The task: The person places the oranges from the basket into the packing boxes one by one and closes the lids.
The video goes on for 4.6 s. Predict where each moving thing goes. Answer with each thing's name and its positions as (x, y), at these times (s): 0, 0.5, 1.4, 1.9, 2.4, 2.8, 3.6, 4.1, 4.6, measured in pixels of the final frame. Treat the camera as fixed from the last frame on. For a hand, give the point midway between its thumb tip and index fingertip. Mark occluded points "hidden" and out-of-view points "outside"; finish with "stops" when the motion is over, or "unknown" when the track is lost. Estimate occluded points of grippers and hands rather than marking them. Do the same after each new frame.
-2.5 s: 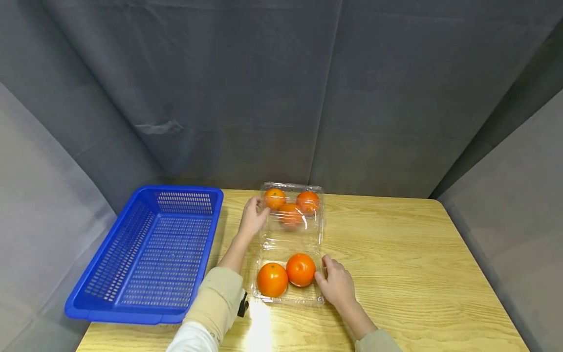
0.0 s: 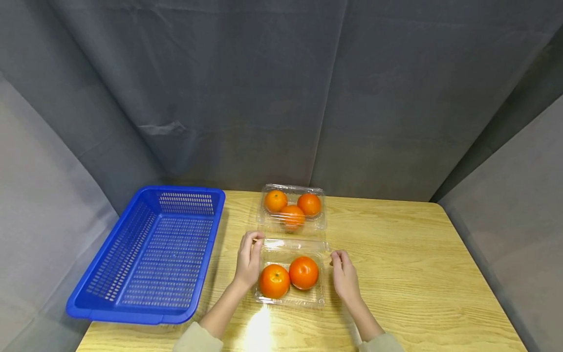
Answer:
left hand: (270, 237) (269, 246) (269, 273) (269, 280) (267, 280) (266, 284) (268, 295) stops
right hand: (339, 252) (338, 247) (332, 267) (330, 276) (331, 281) (332, 287) (327, 301) stops

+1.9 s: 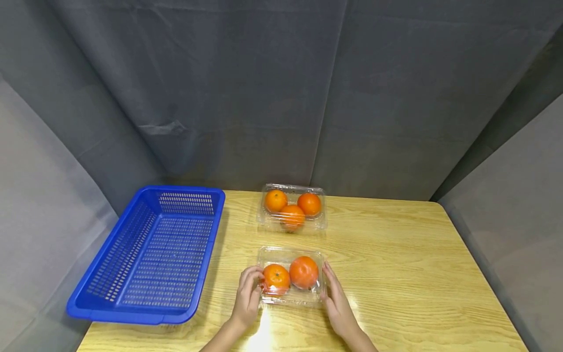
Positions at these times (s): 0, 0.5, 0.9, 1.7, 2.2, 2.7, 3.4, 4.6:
clear plastic clamshell box: (292, 276) (292, 276) (292, 276) (292, 276) (291, 276) (292, 276) (292, 276) (293, 261)
orange: (275, 281) (275, 281) (275, 281) (275, 281) (275, 281) (275, 281) (275, 281) (278, 263)
left hand: (270, 280) (267, 280) (266, 283) (268, 295) (268, 294) (268, 294) (270, 282) (279, 266)
right hand: (330, 275) (331, 281) (332, 287) (327, 300) (327, 300) (328, 299) (328, 288) (325, 271)

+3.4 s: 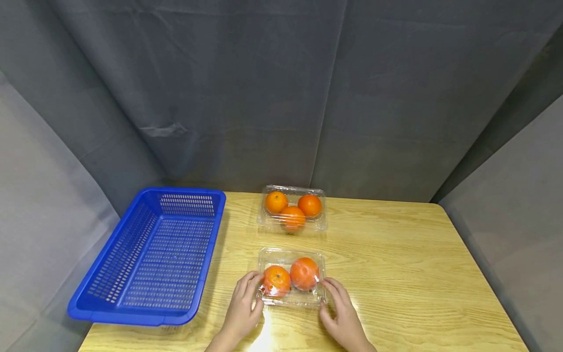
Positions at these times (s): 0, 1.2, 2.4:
clear plastic clamshell box: (292, 278) (293, 262) (294, 254)
orange: (276, 282) (279, 265) (280, 257)
left hand: (271, 283) (279, 268) (281, 259)
right hand: (328, 289) (325, 273) (324, 263)

